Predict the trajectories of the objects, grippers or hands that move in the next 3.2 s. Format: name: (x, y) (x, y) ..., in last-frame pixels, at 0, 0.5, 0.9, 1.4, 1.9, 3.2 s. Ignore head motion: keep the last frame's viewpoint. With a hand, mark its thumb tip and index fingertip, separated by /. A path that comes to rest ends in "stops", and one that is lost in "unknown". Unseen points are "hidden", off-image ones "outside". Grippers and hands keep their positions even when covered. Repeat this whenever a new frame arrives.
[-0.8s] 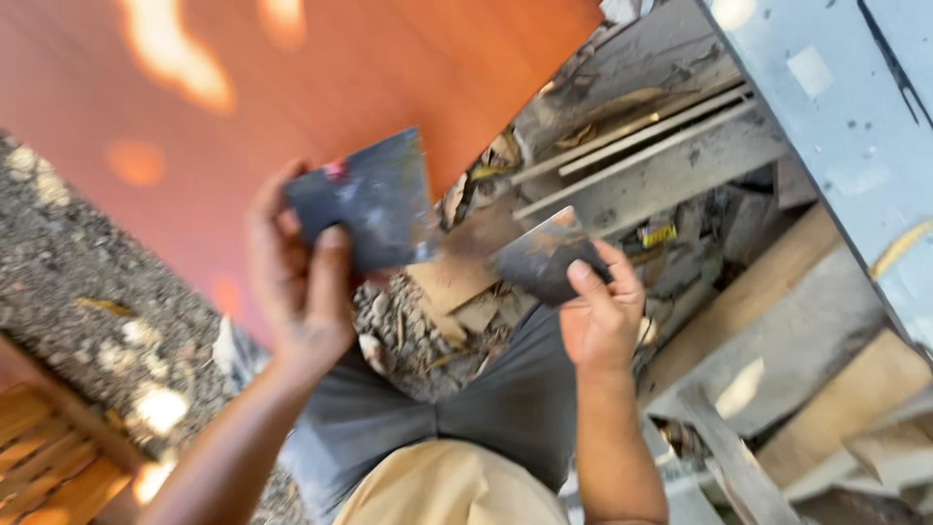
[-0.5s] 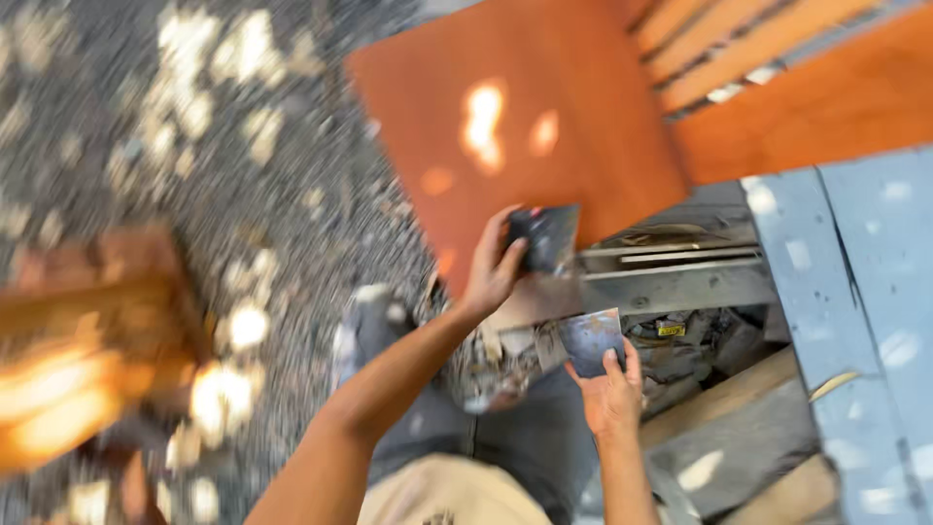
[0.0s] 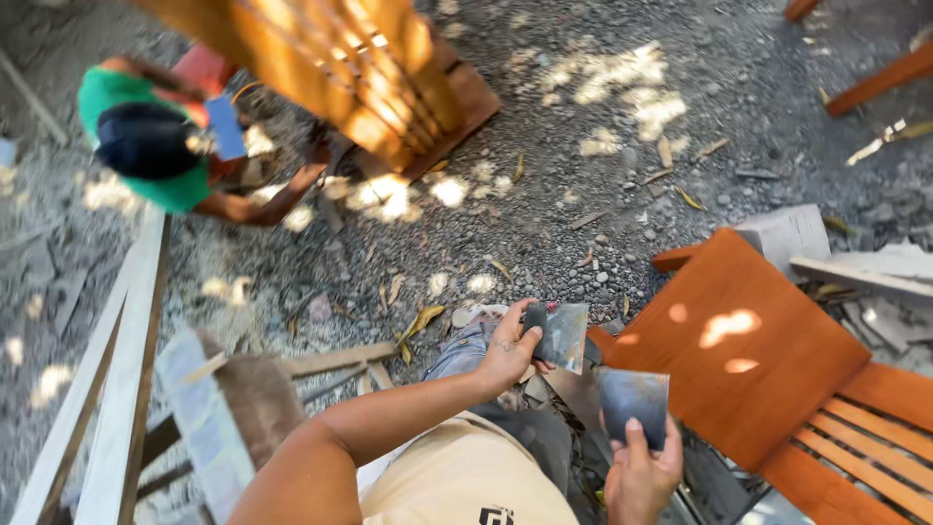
metal scraper with red spot: (555, 334) (548, 365) (541, 412) (514, 343) (465, 246) outside
dark metal scraper: (634, 405) (631, 394) (609, 485) (680, 403) (649, 335) outside
left hand: (538, 332)/(537, 304) (525, 374)/(514, 338) (517, 424)/(504, 375) (483, 355)/(472, 300) (440, 241)/(459, 212) outside
right hand: (633, 425)/(655, 410) (640, 427)/(651, 390) (612, 503)/(609, 469) (685, 435)/(696, 401) (679, 343)/(706, 310) outside

